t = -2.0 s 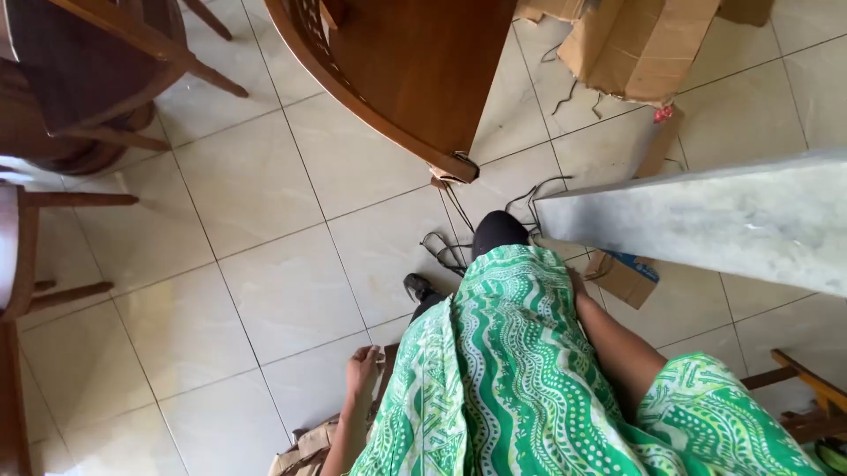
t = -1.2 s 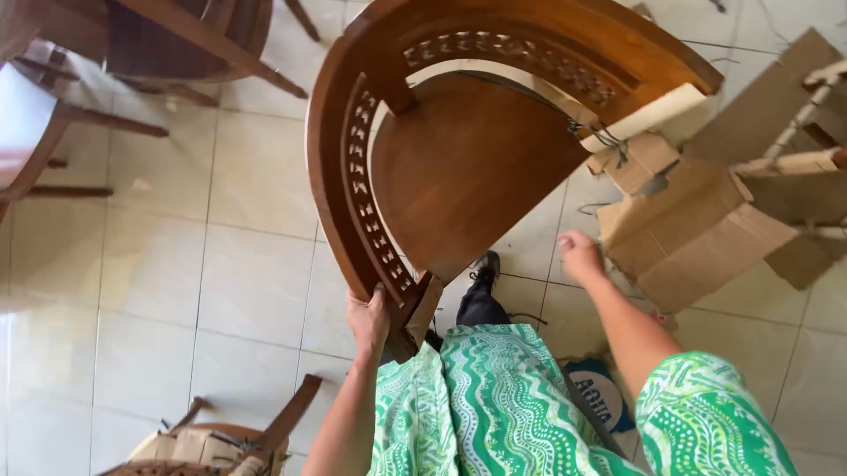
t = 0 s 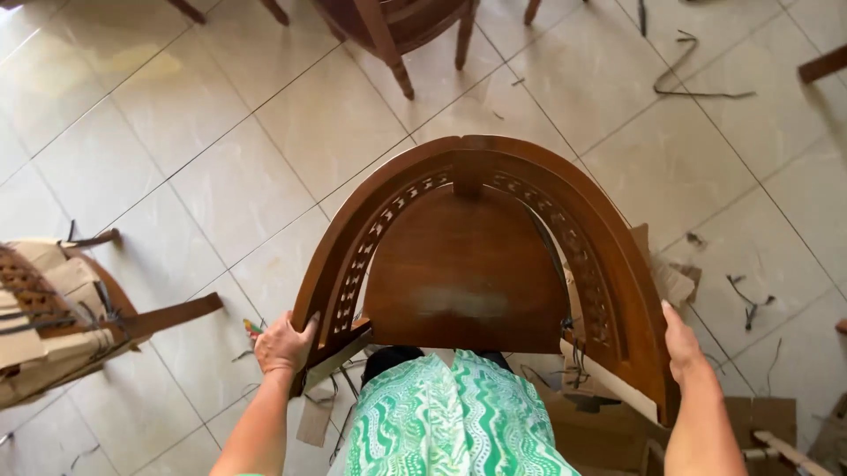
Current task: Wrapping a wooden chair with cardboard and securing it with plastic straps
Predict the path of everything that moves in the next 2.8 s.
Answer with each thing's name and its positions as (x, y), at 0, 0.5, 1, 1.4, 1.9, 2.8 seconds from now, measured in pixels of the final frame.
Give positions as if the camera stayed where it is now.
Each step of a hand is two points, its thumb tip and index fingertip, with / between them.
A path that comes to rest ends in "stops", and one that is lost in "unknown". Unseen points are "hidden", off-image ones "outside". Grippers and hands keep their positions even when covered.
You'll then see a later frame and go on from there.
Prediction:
carved wooden armchair with curved back: (466, 251) (468, 251) (453, 236) stops
left hand: (315, 315)/(292, 319) (326, 329)/(319, 325) (316, 336)/(305, 333) (307, 328)/(297, 337) (305, 320)/(283, 330) (306, 318)/(276, 324)
right hand: (666, 307)/(656, 315) (644, 293)/(625, 310) (623, 248)/(610, 262) (641, 217)/(639, 244) (652, 218)/(648, 240) (637, 213)/(641, 230)

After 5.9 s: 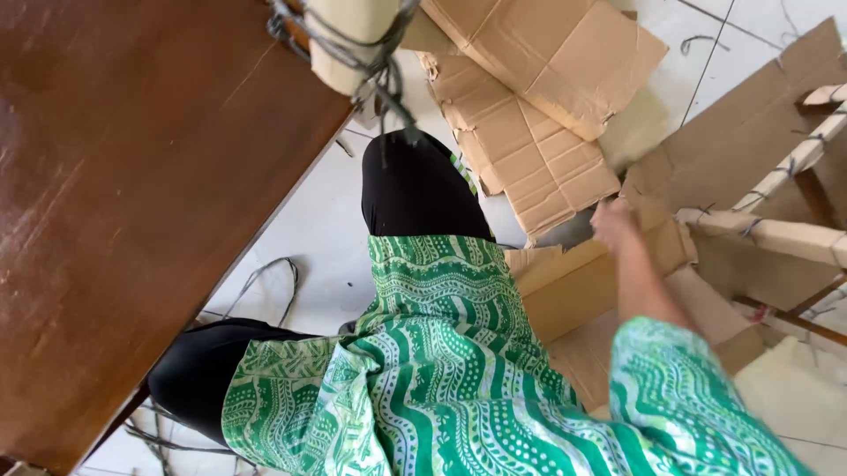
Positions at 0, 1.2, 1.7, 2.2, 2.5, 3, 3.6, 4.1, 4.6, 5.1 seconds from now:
large creased cardboard sheet with rounded end: (602, 297) hidden (402, 289) (166, 87) (204, 118) hidden (9, 292) (143, 163) (47, 205) (150, 210)

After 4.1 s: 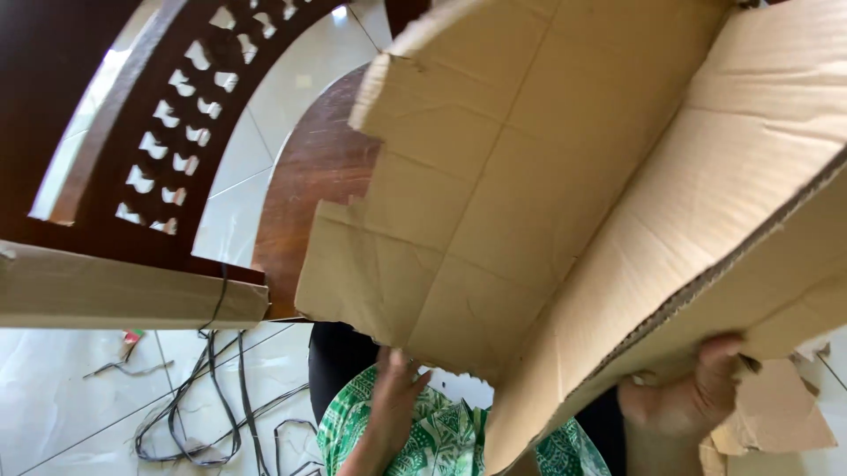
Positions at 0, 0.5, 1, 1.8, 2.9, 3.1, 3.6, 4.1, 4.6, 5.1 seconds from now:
large creased cardboard sheet with rounded end: (582, 238) (515, 215) (465, 238) (459, 210) (445, 190) (450, 193) (449, 192) (442, 197) stops
left hand: (393, 354)/(405, 337) (300, 264)/(264, 260) (290, 171)/(254, 129) (314, 145)/(283, 121) (436, 340)/(437, 323) (404, 350)/(401, 329) (349, 332)/(343, 313) (331, 365)/(331, 360) (334, 362)/(318, 346) (362, 362)/(352, 356)
right hand: (736, 351)/(719, 306) (642, 375)/(649, 367) (488, 409)/(494, 389) (460, 353)/(445, 347) (490, 260)/(500, 222) stops

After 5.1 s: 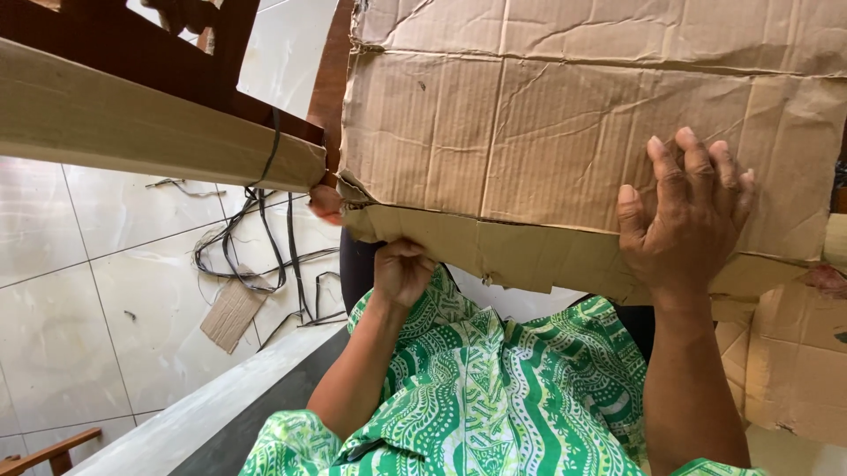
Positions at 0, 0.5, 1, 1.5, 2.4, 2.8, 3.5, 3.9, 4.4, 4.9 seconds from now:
large creased cardboard sheet with rounded end: (582, 79) (592, 81) (594, 75) (605, 56) (577, 70) (580, 69) (579, 68) (588, 70) (577, 71) (588, 67)
left hand: (414, 252)/(405, 245) (446, 236)/(438, 217) (442, 216)/(437, 205) (427, 176)/(435, 183) (417, 175)/(417, 190) (418, 174)/(415, 186) (419, 173)/(418, 189) (420, 176)/(421, 190) (420, 176)/(419, 189) (418, 175)/(414, 179)
right hand: (624, 184)/(656, 142) (622, 181)/(652, 139) (628, 181)/(654, 143) (670, 253)/(744, 231) (722, 299)/(731, 286) (732, 308)/(718, 303) (728, 278)/(728, 262) (737, 290)/(745, 301) (753, 275)/(754, 253) (799, 245)/(764, 213)

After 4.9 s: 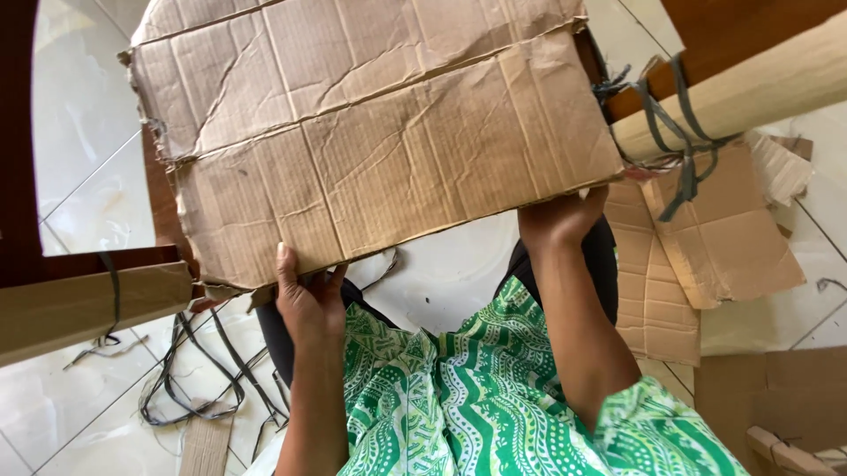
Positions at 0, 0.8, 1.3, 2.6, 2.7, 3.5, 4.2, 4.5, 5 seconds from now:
left hand: (283, 247)/(291, 250) (287, 253)/(310, 252) (281, 257)/(298, 255) (376, 257)/(320, 192) (376, 256)/(320, 191) (375, 260)/(320, 190) (299, 181)/(211, 168) (292, 178)/(210, 164) (362, 254)/(318, 179)
right hand: (609, 164)/(582, 148) (511, 266)/(516, 244) (512, 201)/(490, 136) (532, 91)/(575, 41) (532, 83)/(572, 43) (565, 70)/(584, 26) (494, 90)/(491, 74) (459, 126)/(464, 91) (467, 233)/(442, 170)

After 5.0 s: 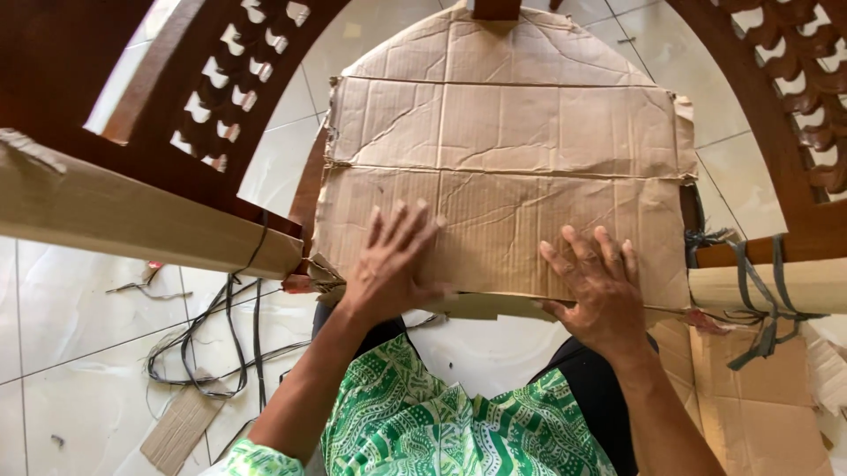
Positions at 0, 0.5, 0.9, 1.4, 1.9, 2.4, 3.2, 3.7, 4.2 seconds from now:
large creased cardboard sheet with rounded end: (506, 172) (504, 168) (508, 166) (504, 169) (506, 190) (500, 210) (495, 218) (507, 157) (518, 106)
left hand: (444, 291)/(440, 217) (420, 296)/(449, 227) (413, 293)/(445, 232) (396, 295)/(435, 233) (395, 291)/(434, 233) (413, 286)/(432, 231) (418, 281)/(436, 239) (397, 263)/(441, 242) (393, 267)/(438, 220)
right hand: (539, 309)/(542, 249) (530, 304)/(535, 240) (531, 298)/(539, 246) (562, 302)/(561, 237) (574, 281)/(563, 238) (544, 282)/(561, 236) (572, 271)/(558, 236) (587, 277)/(561, 242) (586, 274)/(565, 209)

